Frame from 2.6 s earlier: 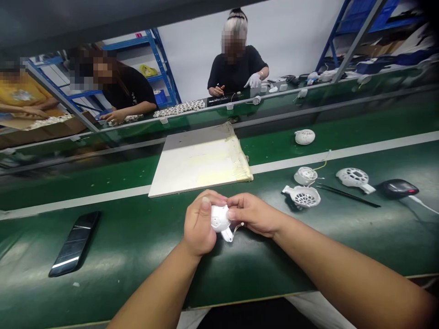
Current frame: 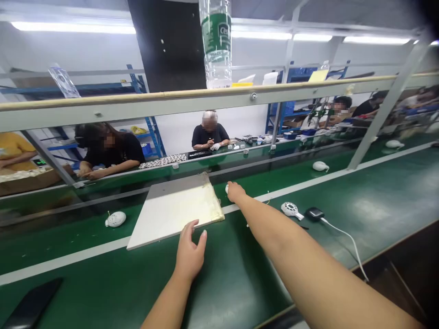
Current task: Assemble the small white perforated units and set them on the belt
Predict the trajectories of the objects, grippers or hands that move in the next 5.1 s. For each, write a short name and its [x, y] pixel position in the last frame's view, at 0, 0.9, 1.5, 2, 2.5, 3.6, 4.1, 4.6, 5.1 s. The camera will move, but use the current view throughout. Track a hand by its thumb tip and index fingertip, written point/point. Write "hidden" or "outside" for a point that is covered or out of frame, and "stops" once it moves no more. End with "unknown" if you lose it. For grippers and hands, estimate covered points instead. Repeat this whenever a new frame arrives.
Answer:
white perforated fan unit: [229, 189] [203, 228] [221, 226] [205, 233] [221, 222] [213, 241] [146, 212] [151, 211] [151, 211]
left hand: [201, 229]/[197, 219] [198, 239]/[204, 218] [197, 229]/[206, 228] [193, 229]/[206, 232] [203, 232]/[206, 223] [220, 248]/[223, 237] [138, 208]/[140, 214] [133, 219]/[122, 221] [199, 223]/[196, 221]
right hand: [229, 193]/[229, 183] [212, 223]/[207, 223] [203, 235]/[202, 241] [204, 236]/[203, 246] [211, 229]/[208, 215] [208, 229]/[205, 238] [212, 221]/[209, 222] [204, 239]/[203, 239] [204, 240]/[203, 239]

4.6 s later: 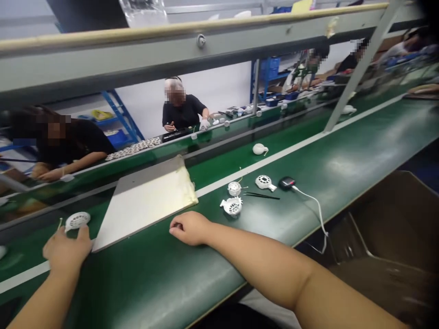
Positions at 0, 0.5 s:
left hand: [90, 224]/[78, 228] [164, 216]/[163, 213]

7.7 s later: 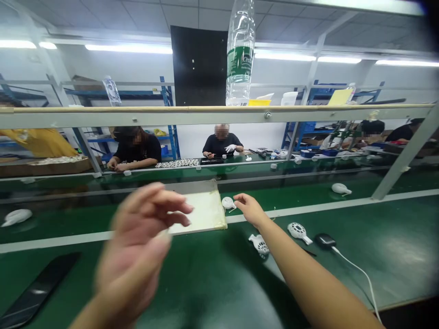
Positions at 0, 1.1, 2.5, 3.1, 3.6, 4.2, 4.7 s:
white perforated fan unit: [228, 203] [194, 235] [193, 240] [197, 242] [205, 233] [208, 248] [210, 252]
left hand: [165, 233]/[155, 196] [195, 230]/[197, 228] [191, 225]/[200, 230] [197, 225]/[198, 234] [205, 236]/[205, 227] [213, 247]/[214, 236] [218, 259]/[215, 247]
right hand: [235, 203]/[233, 201] [214, 226]/[212, 226] [197, 244]/[195, 247] [194, 246]/[197, 246] [210, 231]/[211, 222] [211, 224]/[200, 238] [209, 225]/[200, 236]

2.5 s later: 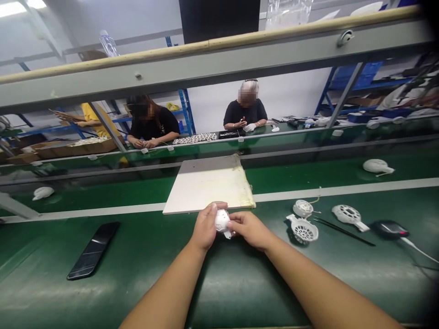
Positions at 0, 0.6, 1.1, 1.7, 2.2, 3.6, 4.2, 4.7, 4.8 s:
white perforated fan unit: [222, 220] [233, 222] [239, 214] [254, 229] [258, 232] [157, 189] stops
white perforated fan unit: [376, 166] [376, 166] [376, 166] [376, 166] [376, 166] [376, 166] [313, 169] [283, 159] [263, 169]
left hand: [217, 205]/[227, 209] [224, 205]/[225, 213] [234, 218]/[232, 206] [244, 229]/[243, 216] [249, 240]/[243, 226] unknown
right hand: [225, 224]/[223, 226] [223, 227]/[224, 225] [240, 213]/[239, 203] [240, 205]/[228, 218] [240, 207]/[227, 215] [232, 211]/[230, 213] [307, 169]/[315, 158] [284, 161]/[290, 157] [271, 165]/[263, 166]

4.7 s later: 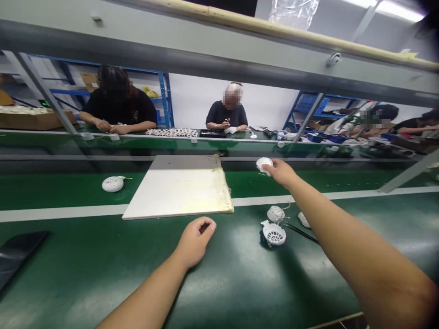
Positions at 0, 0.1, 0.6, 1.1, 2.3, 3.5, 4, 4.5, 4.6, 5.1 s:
white perforated fan unit: [264, 165] [250, 174] [202, 235] [211, 237] [228, 251] [242, 256] [152, 230] [77, 208] stops
left hand: [216, 222]/[217, 228] [208, 217]/[214, 214] [212, 234]/[206, 211] [198, 215]/[208, 216] [214, 223]/[224, 234] [237, 260]/[238, 232] unknown
right hand: [264, 167]/[268, 164] [254, 170]/[246, 171] [226, 212]/[215, 218] [212, 230]/[206, 233] [224, 214]/[212, 210] [220, 225]/[215, 218] [216, 217]/[213, 208] [209, 225]/[207, 225] [209, 226]/[207, 227] [212, 229]/[210, 229]

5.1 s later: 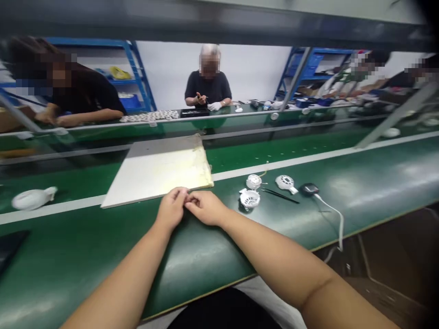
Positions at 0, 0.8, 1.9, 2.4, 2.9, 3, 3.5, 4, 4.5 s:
round white insert with wires: [254, 182] [192, 199] [194, 202] [192, 199] [195, 197] [195, 197] [195, 200] [188, 190] [184, 187]
white fine-lattice grille shell: [250, 198] [250, 198] [250, 198] [233, 201] [215, 212] stops
white slotted housing shell: [285, 183] [285, 183] [285, 183] [285, 183] [285, 183] [285, 183] [247, 165] [212, 182] [202, 188]
left hand: [188, 191]/[191, 194] [191, 194]/[199, 189] [202, 208]/[198, 191] [200, 204]/[194, 185] [213, 226]/[214, 222] [214, 228]/[215, 224] [199, 205]/[201, 193] [186, 189]/[187, 187] [177, 186]/[180, 185]
right hand: [188, 204]/[188, 205] [192, 208]/[189, 187] [217, 184]/[215, 176] [232, 211]/[224, 187] [227, 208]/[224, 192] [251, 185]/[251, 175] [248, 165]/[251, 154] [215, 179]/[213, 172] [206, 187]/[201, 178]

